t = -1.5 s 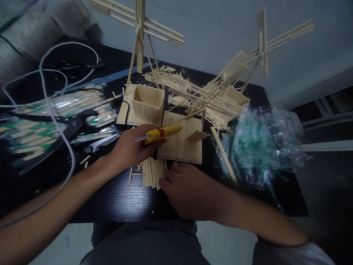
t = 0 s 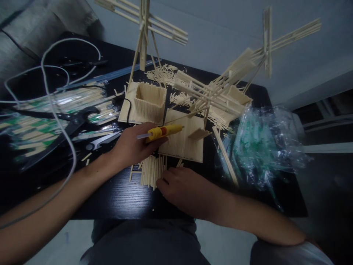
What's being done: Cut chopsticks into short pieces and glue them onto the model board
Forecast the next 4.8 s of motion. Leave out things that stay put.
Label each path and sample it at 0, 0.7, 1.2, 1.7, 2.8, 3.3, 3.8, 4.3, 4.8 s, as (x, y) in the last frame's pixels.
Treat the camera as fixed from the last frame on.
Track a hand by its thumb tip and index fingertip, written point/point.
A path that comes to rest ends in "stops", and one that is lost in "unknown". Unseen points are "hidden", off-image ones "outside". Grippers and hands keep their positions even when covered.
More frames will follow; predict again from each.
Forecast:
left hand: (164, 137)/(156, 138) (164, 137)/(156, 137) (163, 137)/(156, 138) (167, 142)/(158, 143) (171, 140)/(157, 142) (170, 140)/(156, 141) stops
right hand: (165, 186)/(165, 191) (172, 175)/(172, 181) (171, 175)/(166, 182) (204, 116)/(201, 120) (198, 122)/(190, 127) (200, 122)/(191, 128) (201, 123)/(191, 125) (202, 124)/(193, 128) (206, 128)/(197, 135)

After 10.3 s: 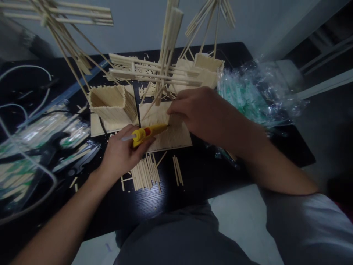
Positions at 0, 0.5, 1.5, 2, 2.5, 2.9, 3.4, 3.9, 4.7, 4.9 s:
yellow hot glue gun: (149, 132) (145, 132) (145, 138) (140, 128) (138, 127) (139, 127) (145, 131) (146, 129) (142, 129) (142, 129)
short chopstick piece: hidden hidden hidden hidden hidden hidden (163, 114) (167, 117) (165, 122) (166, 121)
left hand: (151, 138)/(141, 143) (147, 137)/(139, 143) (145, 145)/(145, 142) (141, 137)/(140, 135) (139, 136)/(137, 139) (140, 136)/(136, 140) (146, 137)/(141, 141) (147, 137)/(141, 143) (144, 136)/(136, 144) (144, 137)/(136, 144)
right hand: (182, 110)/(171, 119) (180, 109)/(170, 115) (174, 89)/(162, 100) (175, 91)/(159, 100) (152, 159)/(151, 165) (152, 166)/(157, 169) (169, 113)/(152, 111) (171, 104)/(164, 109) (168, 112)/(165, 118) (169, 112)/(165, 119)

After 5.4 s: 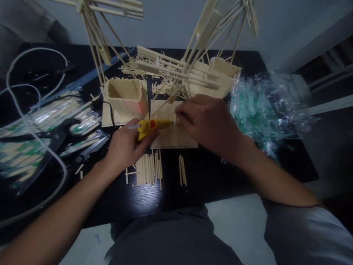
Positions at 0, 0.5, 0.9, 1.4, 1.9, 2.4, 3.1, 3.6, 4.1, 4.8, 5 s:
yellow hot glue gun: (154, 125) (153, 127) (152, 128) (155, 129) (156, 129) (158, 130) (157, 130) (158, 132) (157, 131) stops
left hand: (154, 132)/(144, 139) (155, 133)/(147, 137) (155, 135)/(148, 137) (156, 134)/(151, 136) (157, 134)/(149, 138) (159, 135)/(152, 137) (157, 135)/(150, 138) (159, 137)/(153, 138) (158, 136)/(152, 137) stops
right hand: (182, 112)/(175, 116) (189, 114)/(180, 119) (191, 114)/(178, 116) (193, 114)/(177, 115) (192, 114)/(177, 115) (191, 114)/(177, 116) (184, 117)/(175, 117) (187, 117)/(178, 116) (191, 114)/(182, 120) (190, 114)/(182, 120) (187, 115)/(180, 117)

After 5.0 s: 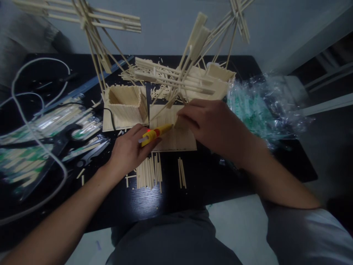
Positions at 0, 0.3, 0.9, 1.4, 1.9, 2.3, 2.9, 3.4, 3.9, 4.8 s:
short chopstick piece: hidden hidden hidden hidden hidden hidden (186, 113) (174, 123) stops
right hand: (185, 119)/(178, 120) (185, 116)/(180, 122) (187, 114)/(178, 119) (157, 183)/(160, 187) (159, 190)/(163, 196) (155, 191)/(163, 194) (182, 104)/(179, 109) (181, 115)/(175, 120) (181, 118)/(172, 121) (178, 116)/(169, 119)

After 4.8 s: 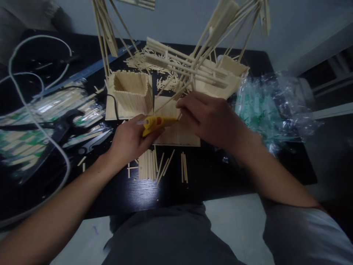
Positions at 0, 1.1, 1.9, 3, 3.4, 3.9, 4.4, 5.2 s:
left hand: (160, 129)/(155, 130) (159, 129)/(153, 132) (159, 129)/(155, 131) (161, 130)/(154, 132) (161, 131)/(153, 133) (161, 131)/(152, 135) (157, 128)/(148, 133) (159, 128)/(150, 132)
right hand: (186, 109)/(175, 112) (186, 110)/(175, 113) (187, 108)/(176, 112) (191, 109)/(184, 117) (194, 108)/(185, 117) (193, 109)/(183, 115) stops

